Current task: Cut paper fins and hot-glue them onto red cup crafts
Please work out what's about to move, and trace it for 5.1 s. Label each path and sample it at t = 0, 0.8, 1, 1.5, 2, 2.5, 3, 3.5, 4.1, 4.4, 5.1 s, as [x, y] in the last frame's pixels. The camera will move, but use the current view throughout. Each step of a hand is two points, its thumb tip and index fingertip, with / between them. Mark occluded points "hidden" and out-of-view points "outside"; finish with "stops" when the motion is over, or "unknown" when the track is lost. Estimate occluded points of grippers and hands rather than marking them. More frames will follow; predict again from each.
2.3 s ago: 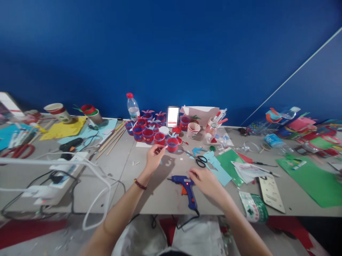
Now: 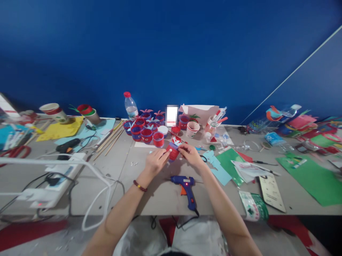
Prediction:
left hand: [168, 155]/[170, 152] [166, 149]/[166, 143] [169, 150]/[168, 144] [170, 150]/[168, 146] [170, 151]/[168, 146] [173, 155]/[169, 148] [173, 156]/[170, 146] [173, 157]/[171, 144] [173, 158]/[171, 146] [173, 158]/[170, 146] [168, 152]/[166, 144]
right hand: [178, 150]/[177, 150] [179, 150]/[178, 149] [179, 150]/[178, 149] [178, 150]/[177, 150] [177, 151]/[176, 151] [177, 154]/[175, 157] [176, 157]/[173, 156] [177, 159]/[174, 157] [178, 160]/[174, 158] [179, 160]/[174, 159] [177, 154]/[174, 152]

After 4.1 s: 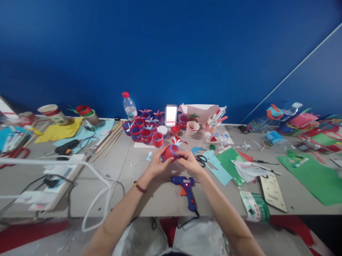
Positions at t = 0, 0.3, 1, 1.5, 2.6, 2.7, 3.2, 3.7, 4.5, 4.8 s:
left hand: [173, 158]/[170, 146] [172, 158]/[170, 146] [167, 152]/[165, 144] [164, 149]/[165, 150] [163, 149]/[164, 149] [163, 149]/[164, 149] [162, 148]/[164, 149] [163, 149]/[164, 149] [166, 152]/[167, 153] [167, 154]/[169, 154]
right hand: [178, 160]/[173, 159] [178, 161]/[174, 159] [177, 155]/[174, 152] [179, 152]/[173, 150] [171, 152]/[170, 151] [171, 152]/[171, 152] [172, 152]/[169, 147] [184, 155]/[183, 158] [182, 159]/[181, 160] [181, 159]/[181, 160]

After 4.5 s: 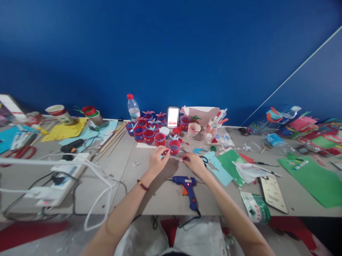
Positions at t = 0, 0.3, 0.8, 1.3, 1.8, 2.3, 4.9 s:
small white paper cutout: [182, 160] [181, 159] [178, 159] [176, 158] [173, 154] [173, 153] hidden
left hand: [169, 151]/[170, 153] [170, 153]/[172, 154] [174, 156]/[175, 157] [175, 158]/[174, 160] [172, 154]/[172, 155] [173, 153]/[172, 156] [147, 167]/[151, 164]
right hand: [184, 160]/[183, 160] [183, 160]/[182, 161] [181, 159]/[181, 161] [179, 160]/[178, 160] [209, 179]/[202, 167] [227, 183]/[217, 168] unknown

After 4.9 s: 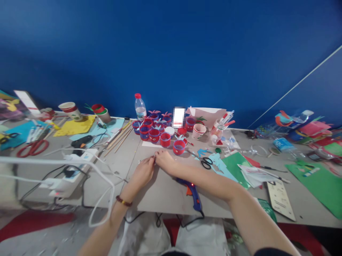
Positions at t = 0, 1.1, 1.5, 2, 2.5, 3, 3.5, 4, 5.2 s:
left hand: [152, 165]/[156, 163] [152, 162]/[153, 161] [149, 158]/[151, 158] [150, 159]/[151, 159] [154, 163]/[158, 160] [152, 162]/[154, 162] [156, 165]/[161, 161] [156, 165]/[161, 163] [155, 163]/[158, 161]

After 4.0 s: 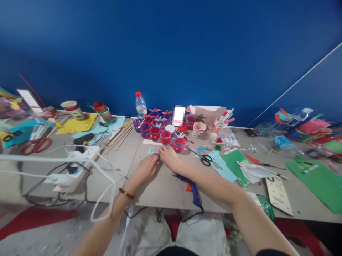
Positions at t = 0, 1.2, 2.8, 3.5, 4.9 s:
small white paper cutout: hidden hidden hidden [157, 150] [163, 166]
left hand: [156, 162]/[161, 160] [155, 160]/[159, 158] [154, 160]/[157, 159] [154, 158]/[157, 153] [161, 164]/[163, 167]

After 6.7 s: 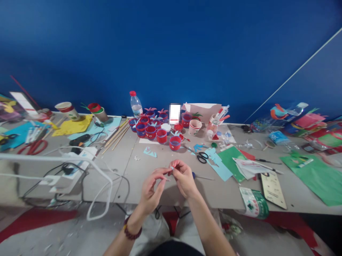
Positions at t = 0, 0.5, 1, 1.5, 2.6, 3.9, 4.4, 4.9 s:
small white paper cutout: [172, 168] [173, 169] [173, 169] [172, 171] [174, 172] [176, 172] [175, 174] [175, 174]
left hand: [163, 181]/[166, 182] [163, 181]/[167, 183] [165, 182]/[169, 184] [162, 181]/[166, 183] [171, 171]/[172, 172] [172, 173]/[173, 174] stops
right hand: [170, 170]/[174, 168] [171, 169]/[173, 168] [171, 171]/[172, 170] [172, 172]/[173, 171] [179, 168]/[179, 167] [179, 171]/[177, 169] stops

